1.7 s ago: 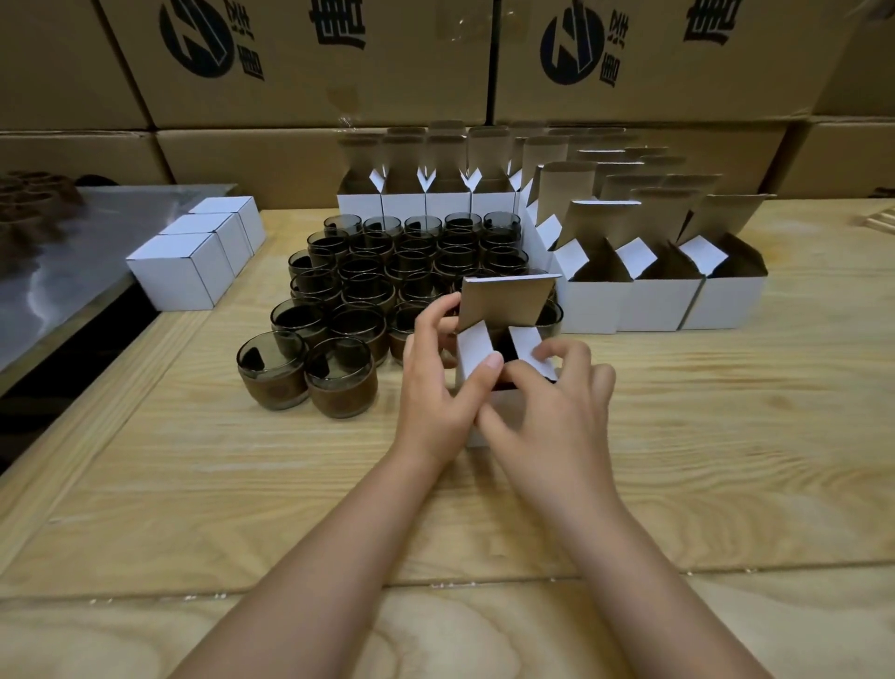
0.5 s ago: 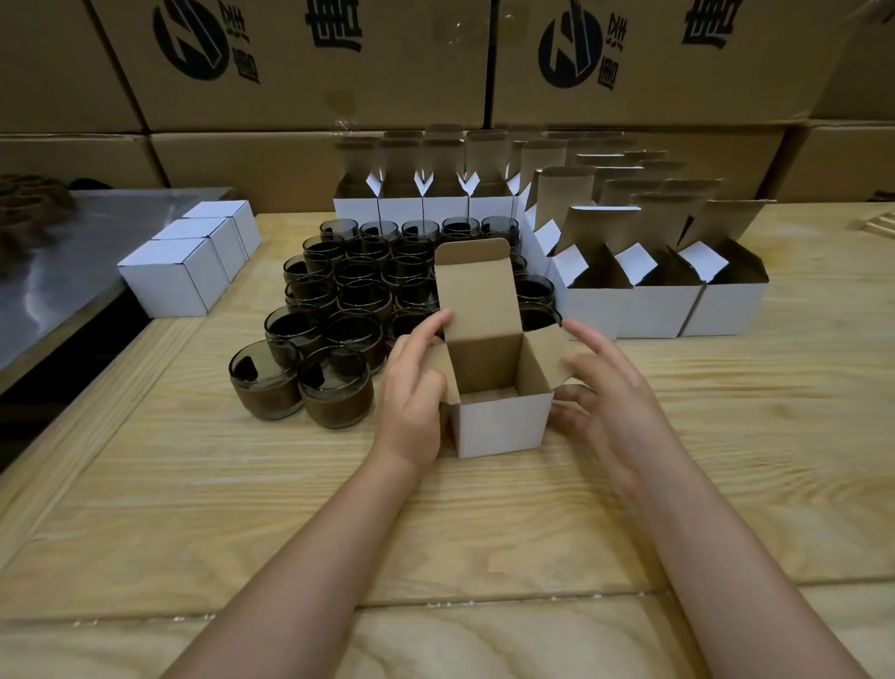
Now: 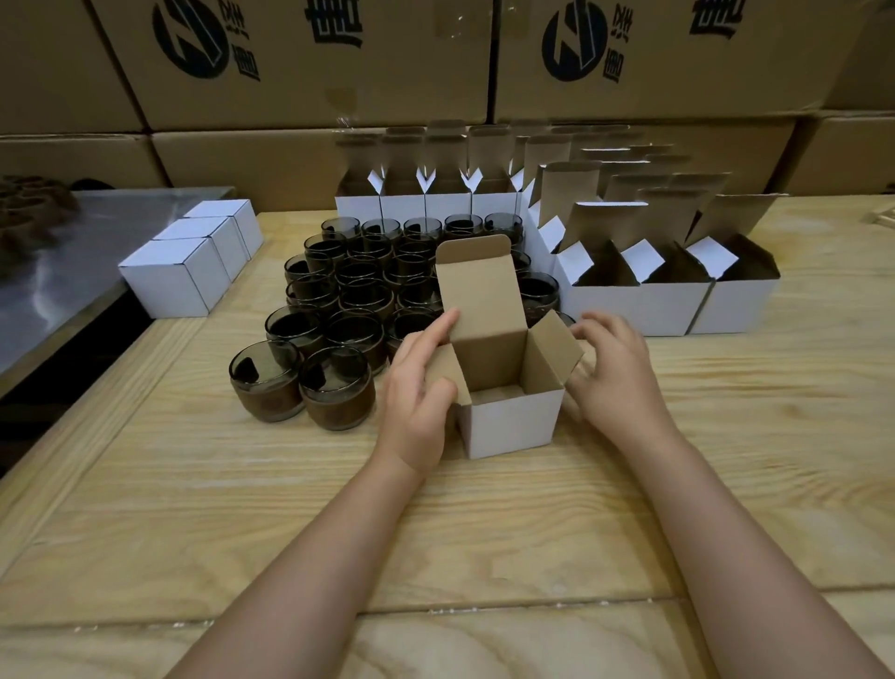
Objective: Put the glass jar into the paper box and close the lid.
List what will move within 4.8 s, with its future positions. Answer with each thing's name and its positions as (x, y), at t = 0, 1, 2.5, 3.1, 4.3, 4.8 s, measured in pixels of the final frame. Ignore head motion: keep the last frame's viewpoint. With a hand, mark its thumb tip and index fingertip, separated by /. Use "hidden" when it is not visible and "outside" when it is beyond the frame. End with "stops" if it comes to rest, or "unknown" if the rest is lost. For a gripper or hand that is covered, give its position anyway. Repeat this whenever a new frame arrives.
white paper box: (508, 395) (512, 404) (512, 402) (509, 403) (508, 403) (526, 403)
smoked glass jar with brown sleeve: (582, 357) (515, 335) (498, 375) hidden hidden hidden
left hand: (449, 379)/(458, 310) (451, 388)/(468, 315) (451, 346)/(447, 296) (489, 355)/(490, 326) (482, 376)/(489, 344) (523, 377)/(515, 350)
right hand: (553, 362)/(555, 345) (491, 311)/(513, 292) (529, 342)/(524, 311) (525, 344)/(524, 304) (532, 373)/(499, 382) (536, 369)/(505, 333)

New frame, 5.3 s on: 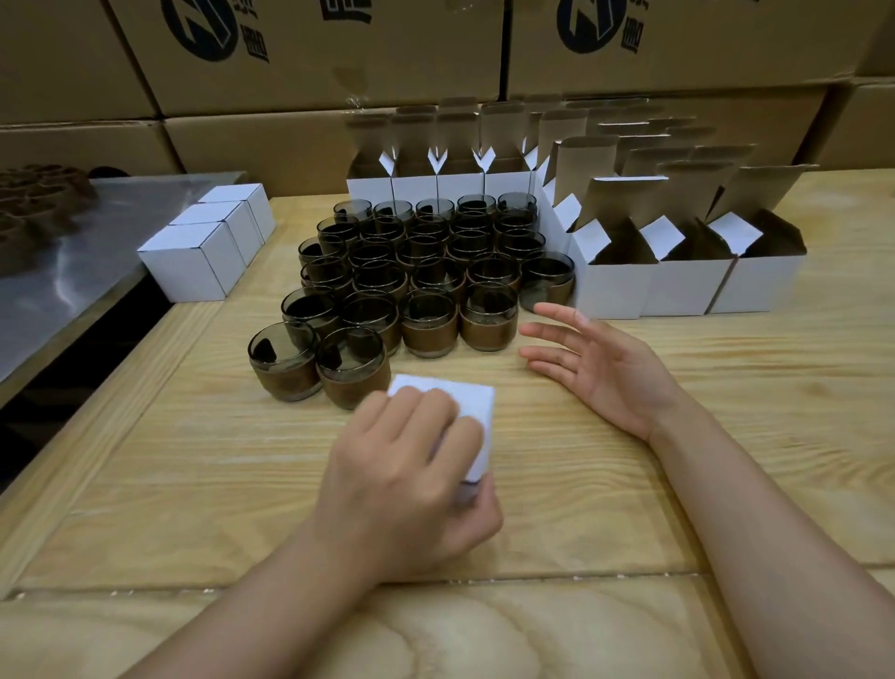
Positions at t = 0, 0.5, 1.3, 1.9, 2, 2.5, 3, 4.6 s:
white paper box: (447, 427) (180, 427) (177, 277) (185, 268) stops
white paper box: (613, 272) (613, 272) (613, 272) (613, 272) (613, 272) (613, 272) (612, 274) (557, 366)
left hand: (482, 456)/(445, 445) (187, 418)/(161, 406) (166, 325)/(163, 264) (257, 229)/(270, 213) (367, 260)/(389, 263) (493, 358)/(504, 375) (492, 355)/(502, 369) (524, 348)/(532, 281)
right hand: (570, 317)/(531, 309) (566, 325)/(534, 312) (564, 331)/(530, 314) (559, 330)/(528, 313) (559, 330)/(529, 313) (599, 297)/(580, 284) (611, 274)/(601, 274) (625, 335)/(596, 305)

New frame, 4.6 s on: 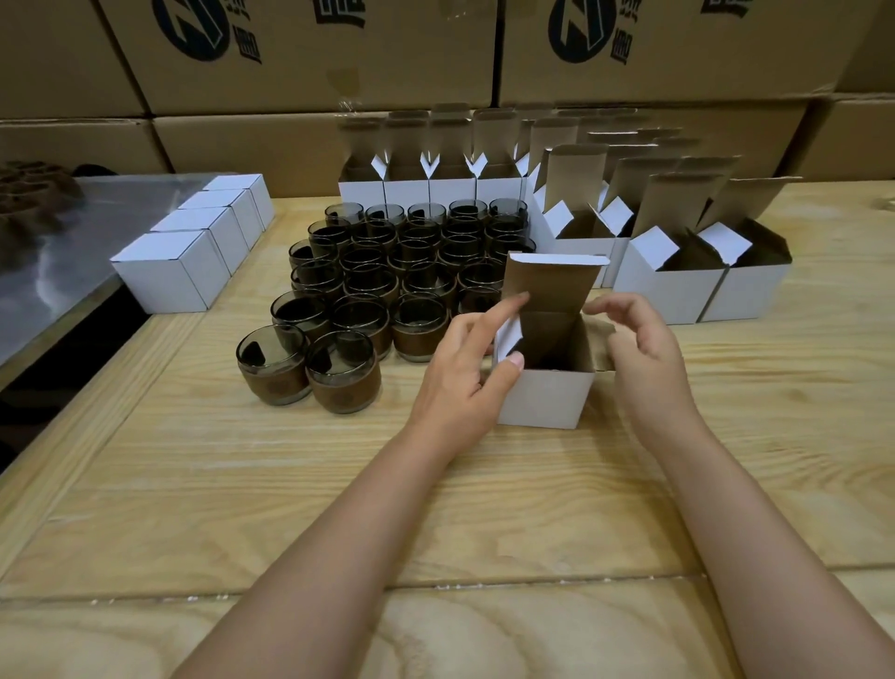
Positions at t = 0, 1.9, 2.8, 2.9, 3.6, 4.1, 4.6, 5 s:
white paper box: (545, 371) (537, 398) (550, 395) (550, 396) (552, 391) (552, 387) stops
smoked glass jar with brown sleeve: (343, 372) (395, 316) (538, 353) (532, 354) (546, 361) hidden hidden hidden
left hand: (513, 353)/(522, 287) (515, 367)/(510, 307) (525, 368)/(513, 310) (523, 367)/(512, 311) (525, 368)/(515, 310) (533, 341)/(535, 325) (545, 368)/(506, 329) (535, 368)/(495, 335)
right hand: (612, 340)/(583, 311) (359, 296)/(369, 261) (513, 365)/(513, 307) (512, 369)/(519, 313) (613, 322)/(625, 283) (559, 338)/(568, 293) (565, 336)/(570, 318) (556, 381)/(556, 354)

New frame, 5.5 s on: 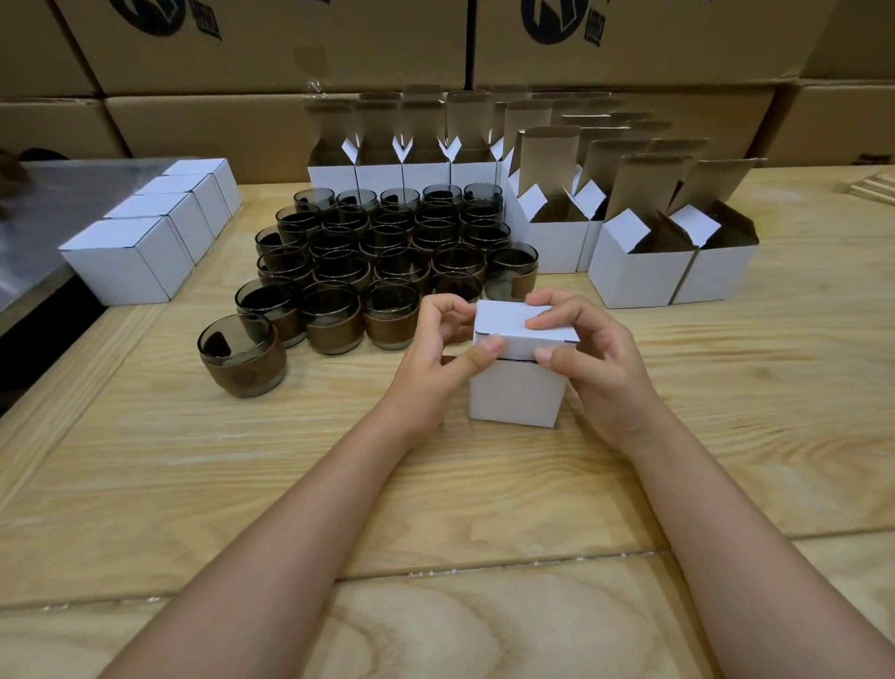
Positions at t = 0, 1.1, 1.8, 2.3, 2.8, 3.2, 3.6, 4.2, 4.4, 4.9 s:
white paper box: (520, 364) (358, 411) (112, 328) (116, 274) (137, 248) stops
white paper box: (640, 260) (640, 260) (640, 260) (640, 260) (640, 260) (640, 260) (640, 260) (630, 266) (598, 290) (510, 334)
left hand: (500, 342)/(475, 313) (391, 419)/(339, 405) (95, 324)/(67, 316) (112, 286)/(101, 266) (130, 309)/(118, 225) (305, 241)/(323, 212) (453, 354)/(466, 340) (454, 350)/(467, 344) (465, 354)/(473, 332) (513, 395)/(476, 273)
right hand: (534, 359)/(532, 334) (555, 325)/(527, 320) (551, 322)/(523, 322) (548, 325)/(521, 321) (531, 332)/(516, 325) (533, 333)/(518, 329) (566, 314)/(552, 303) (616, 273)/(633, 236) (582, 288)/(598, 263) (492, 332)/(491, 308)

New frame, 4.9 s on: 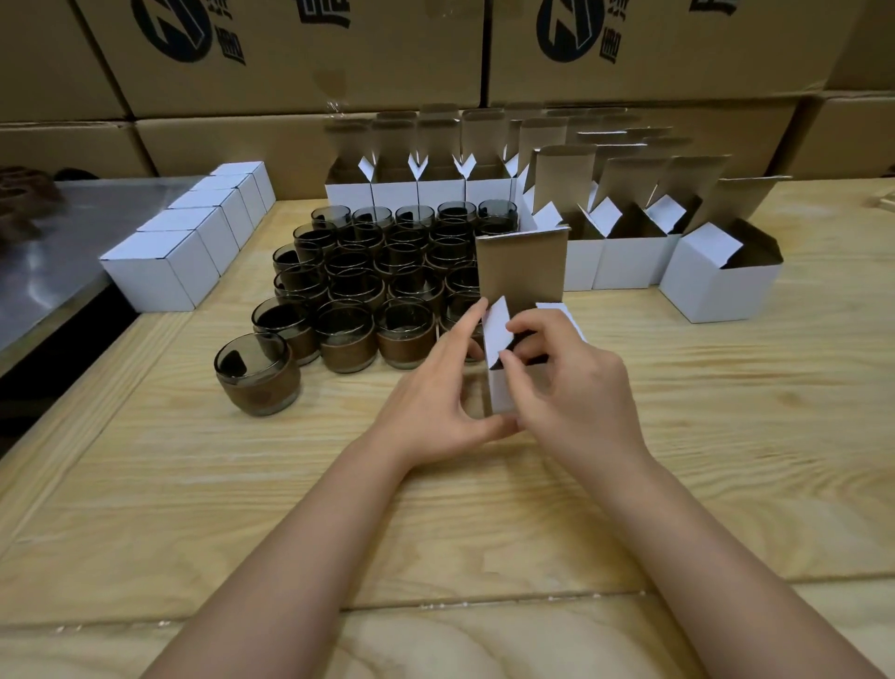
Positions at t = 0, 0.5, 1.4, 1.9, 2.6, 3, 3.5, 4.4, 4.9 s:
white paper box: (524, 357) (537, 372) (535, 391) (540, 394) (532, 404) (534, 399) (544, 397) stops
smoked glass jar with brown sleeve: (406, 335) (406, 335) (406, 335) (406, 335) (403, 342) (398, 334) (523, 291) (540, 368) (534, 368)
left hand: (528, 420)/(490, 294) (524, 415)/(505, 317) (520, 431)/(481, 324) (521, 434)/(491, 331) stops
right hand: (506, 355)/(506, 331) (552, 329)/(543, 311) (587, 344)/(543, 287) (591, 335)/(547, 303) (406, 339)/(402, 323) (379, 325)/(395, 330) (511, 274)/(506, 246) (502, 384)/(519, 336) (622, 312)/(629, 279)

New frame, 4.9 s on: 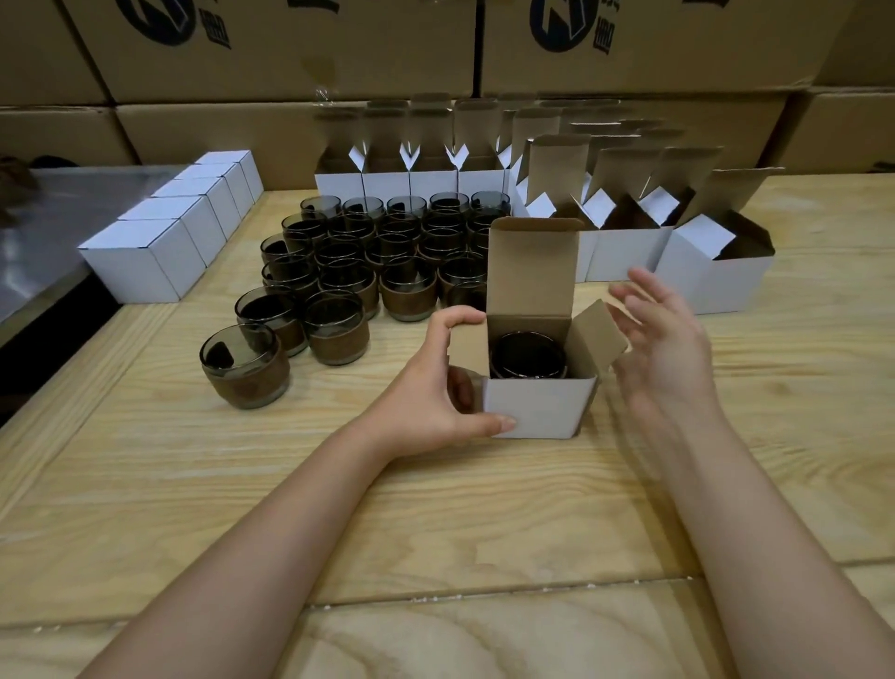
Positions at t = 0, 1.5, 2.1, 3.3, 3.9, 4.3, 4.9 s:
white paper box: (538, 385) (529, 377) (528, 372) (354, 416) (81, 392) (89, 323) (117, 291)
left hand: (514, 422)/(486, 315) (505, 417)/(501, 323) (509, 413)/(494, 306) (400, 431)/(342, 413) (100, 409)/(68, 391) (89, 319)/(58, 320) (118, 320)/(97, 279)
right hand: (616, 303)/(623, 269) (533, 367)/(530, 338) (544, 353)/(530, 350) (539, 341)/(501, 327) stops

